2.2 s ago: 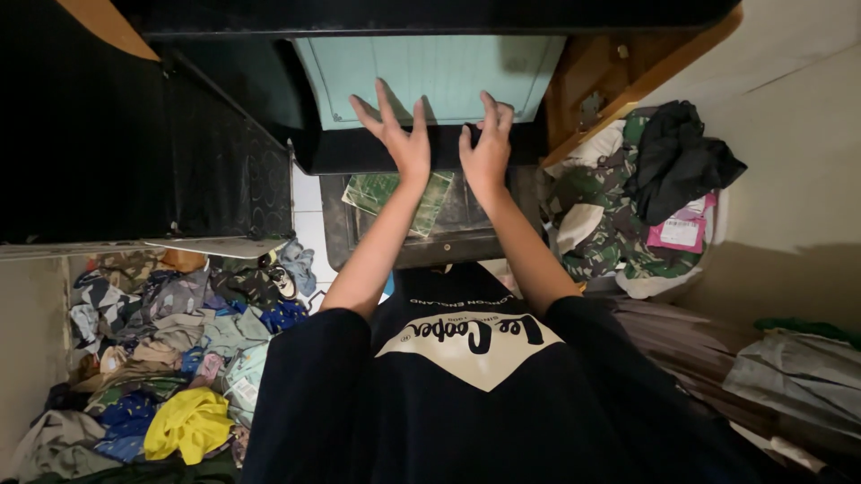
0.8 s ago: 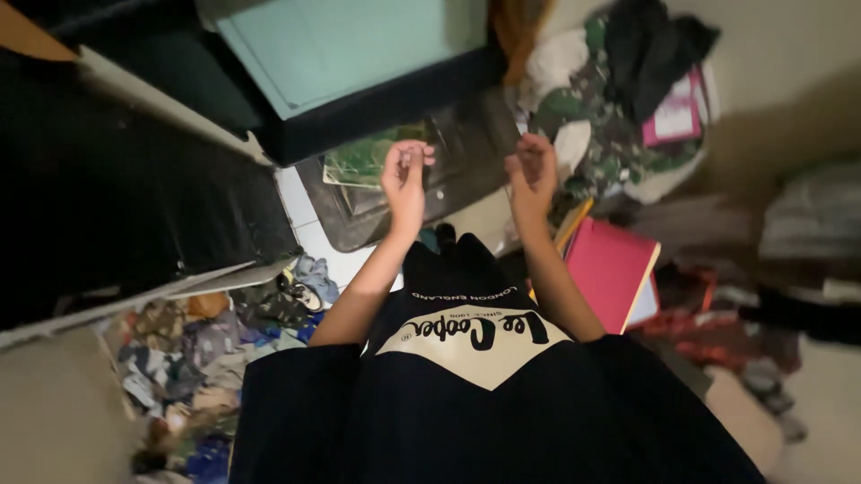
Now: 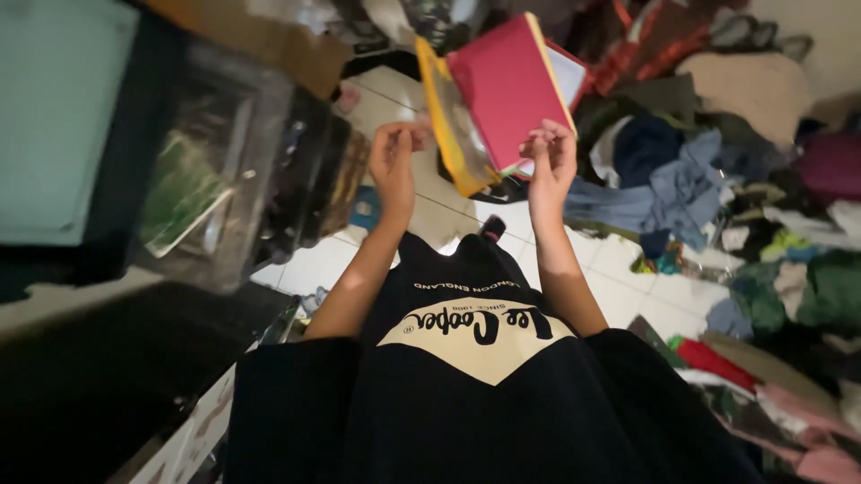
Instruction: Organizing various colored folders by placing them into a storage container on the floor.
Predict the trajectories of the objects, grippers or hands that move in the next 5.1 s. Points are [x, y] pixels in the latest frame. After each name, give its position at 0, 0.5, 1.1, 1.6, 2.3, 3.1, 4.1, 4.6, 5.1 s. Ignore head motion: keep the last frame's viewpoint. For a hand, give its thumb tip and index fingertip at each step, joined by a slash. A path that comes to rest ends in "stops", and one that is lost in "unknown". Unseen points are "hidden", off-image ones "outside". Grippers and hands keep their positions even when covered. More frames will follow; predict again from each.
red folder: [506, 91] [506, 91] [506, 91] [473, 79] [470, 81] [468, 78] [485, 99] [490, 101] [491, 111]
left hand: [405, 131]/[412, 129] [492, 113]/[498, 115] [480, 103]/[476, 103] [472, 101]/[447, 86] [465, 93]/[430, 102] [461, 83]/[445, 88] [469, 98]/[467, 94] [473, 125]/[462, 108] [461, 133]/[456, 123]
right hand: [541, 136]/[544, 122] [578, 114]/[571, 108] [540, 94]/[542, 88] [519, 111]/[538, 77] [513, 105]/[535, 74] [514, 102]/[532, 75] [563, 50]/[532, 74] [541, 84]/[538, 63] [560, 119]/[557, 76]

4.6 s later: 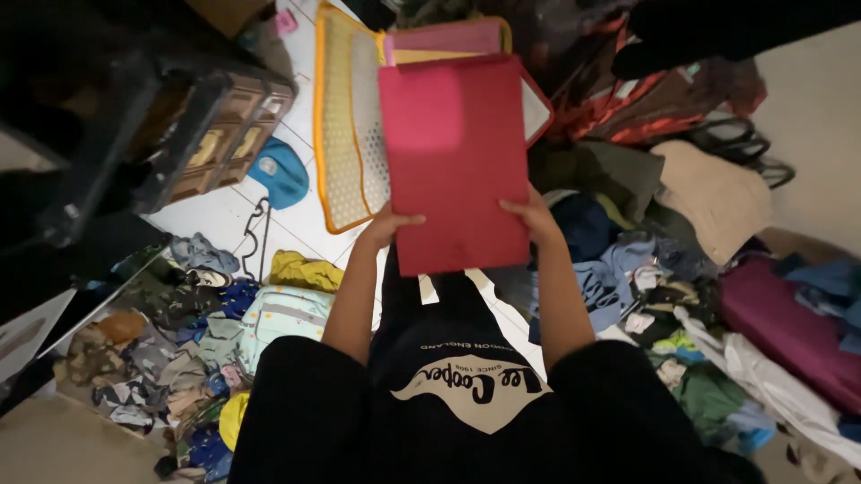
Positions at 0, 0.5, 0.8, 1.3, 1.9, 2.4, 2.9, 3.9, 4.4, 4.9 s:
red folder: [456, 164] [448, 226] [374, 296] [268, 374] [182, 352] [125, 419] [118, 376] outside outside outside
left hand: [424, 217]/[419, 189] [405, 238]/[405, 218] [354, 277]/[370, 247] [263, 336]/[280, 301] [169, 369]/[168, 330] outside/[12, 477] [72, 442]/[28, 437] outside outside outside
right hand: [498, 202]/[503, 172] [496, 284]/[504, 240] [424, 382]/[419, 342] [318, 462]/[311, 417] [304, 399]/[325, 364] [308, 374]/[311, 341] [241, 332]/[237, 304] [105, 339]/[125, 280] [106, 310]/[140, 250] [68, 297]/[91, 253]

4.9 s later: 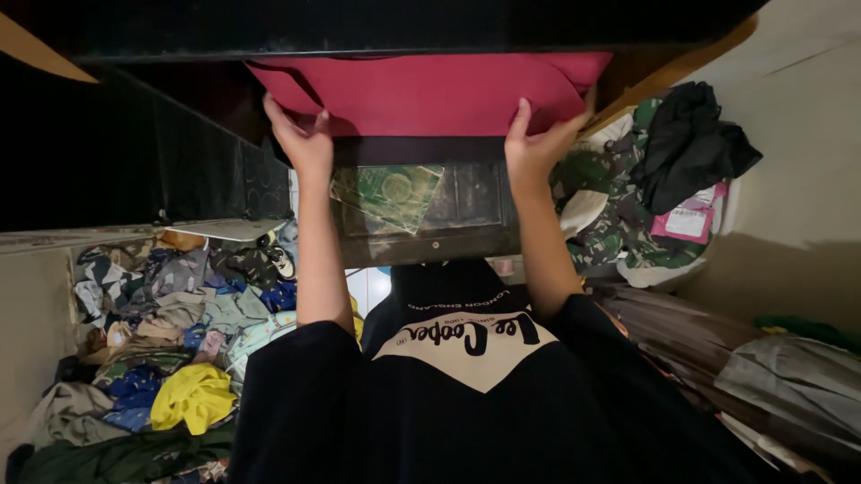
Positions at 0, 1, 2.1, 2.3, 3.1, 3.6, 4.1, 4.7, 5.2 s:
red folder: [430, 91] [426, 85] [423, 82] [423, 79] [421, 77] [427, 62] stops
left hand: [329, 112]/[274, 83] [328, 101]/[281, 71] [346, 104]/[284, 76] [375, 124]/[314, 102] [374, 134]/[315, 117] [391, 147]/[371, 126] [409, 169]/[415, 165] [489, 211]/[497, 207] [628, 290]/[638, 289]
right hand: [524, 96]/[592, 81] [505, 88]/[561, 89] [442, 133]/[444, 132] [442, 130]/[445, 131] [440, 134]/[446, 130] [471, 131]/[475, 130] [520, 159]/[507, 160] [600, 235]/[584, 232] [728, 359]/[706, 349]

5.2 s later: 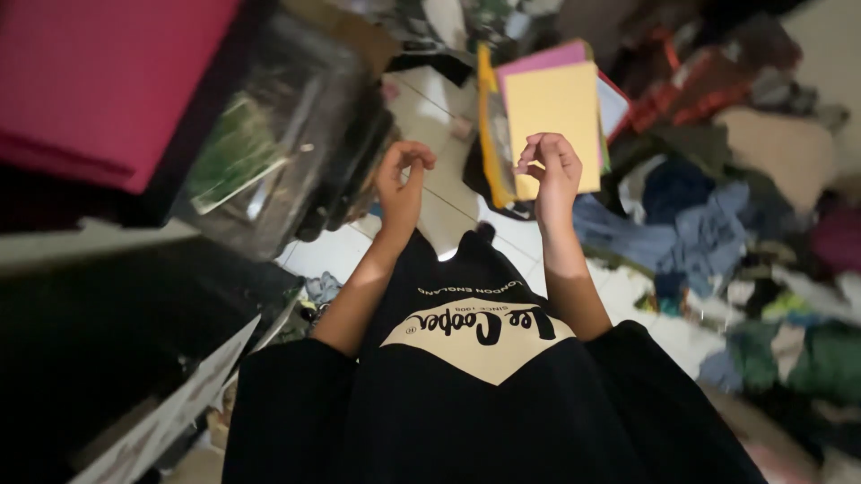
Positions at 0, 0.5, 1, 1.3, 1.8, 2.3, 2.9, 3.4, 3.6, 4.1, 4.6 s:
pale yellow folder: [552, 118] [552, 118] [552, 118] [515, 92] [515, 93] [525, 91] [519, 103] [386, 124] [319, 151] [266, 187] [207, 124]
left hand: [421, 157]/[424, 152] [532, 130]/[536, 125] [513, 147]/[515, 139] [502, 140]/[492, 115] [502, 137]/[479, 123] [501, 124]/[490, 117] [491, 160]/[481, 151] [382, 198]/[370, 201] [282, 221]/[236, 234] [191, 240]/[179, 241] [132, 219]/[121, 223]
right hand: [549, 136]/[530, 141] [652, 151]/[634, 154] [591, 134]/[580, 138] [566, 137]/[561, 142] [547, 146]/[566, 124] [561, 141]/[566, 134] [575, 152]/[578, 140] [476, 140]/[473, 128] [419, 136]/[412, 121] [333, 115]/[326, 92] [319, 52]/[311, 3]

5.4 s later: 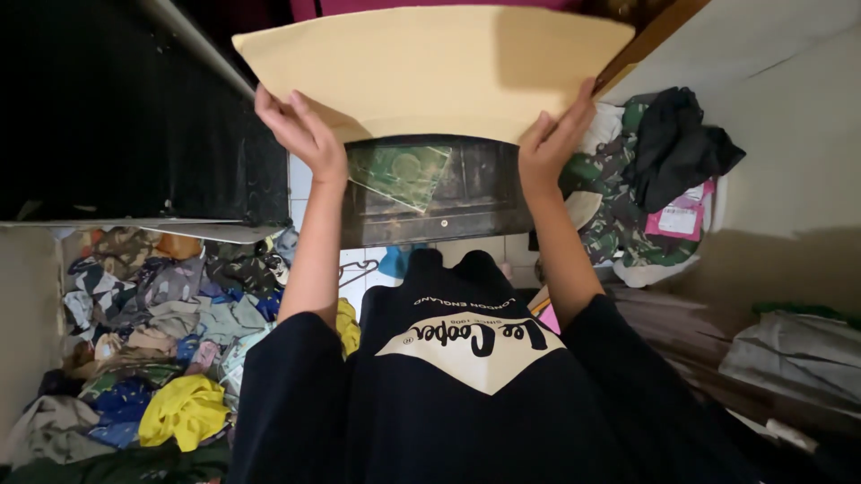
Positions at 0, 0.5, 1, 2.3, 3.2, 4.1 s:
pale yellow folder: [433, 74] [424, 52] [421, 58] [419, 60] [432, 62] [432, 62]
left hand: [296, 95]/[270, 77] [315, 60]/[273, 38] [318, 50]/[292, 30] [434, 113]/[406, 78] [409, 135]/[369, 99] [459, 190]/[459, 168]
right hand: [546, 111]/[591, 78] [522, 85]/[545, 50] [478, 93]/[497, 54] [449, 115]/[457, 77] [458, 127]/[475, 96] [544, 210]/[565, 192]

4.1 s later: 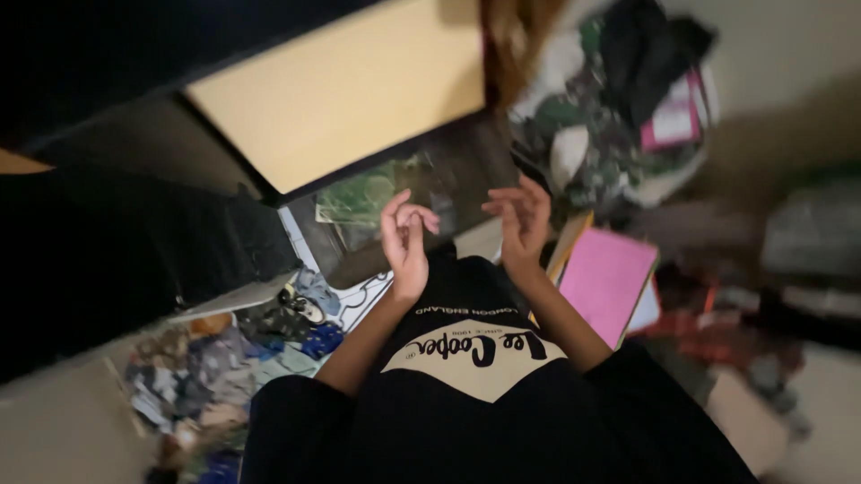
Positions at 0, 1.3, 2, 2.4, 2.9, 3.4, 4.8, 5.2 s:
pink printed folder: [605, 282] [605, 282] [709, 201] [703, 197] [709, 189] [698, 195] [697, 218] [753, 247]
left hand: [416, 214]/[408, 192] [658, 270]/[665, 261] [646, 251]/[624, 231] [626, 246]/[612, 238] [628, 241]/[615, 221] [619, 239]/[608, 234] [604, 254]/[596, 255] [644, 275]/[635, 259]
right hand: [507, 203]/[521, 178] [740, 298]/[744, 289] [665, 279]/[681, 268] [667, 268]/[691, 256] [685, 259]/[707, 253] [676, 262]/[696, 254] [679, 284]/[692, 267] [722, 319]/[730, 293]

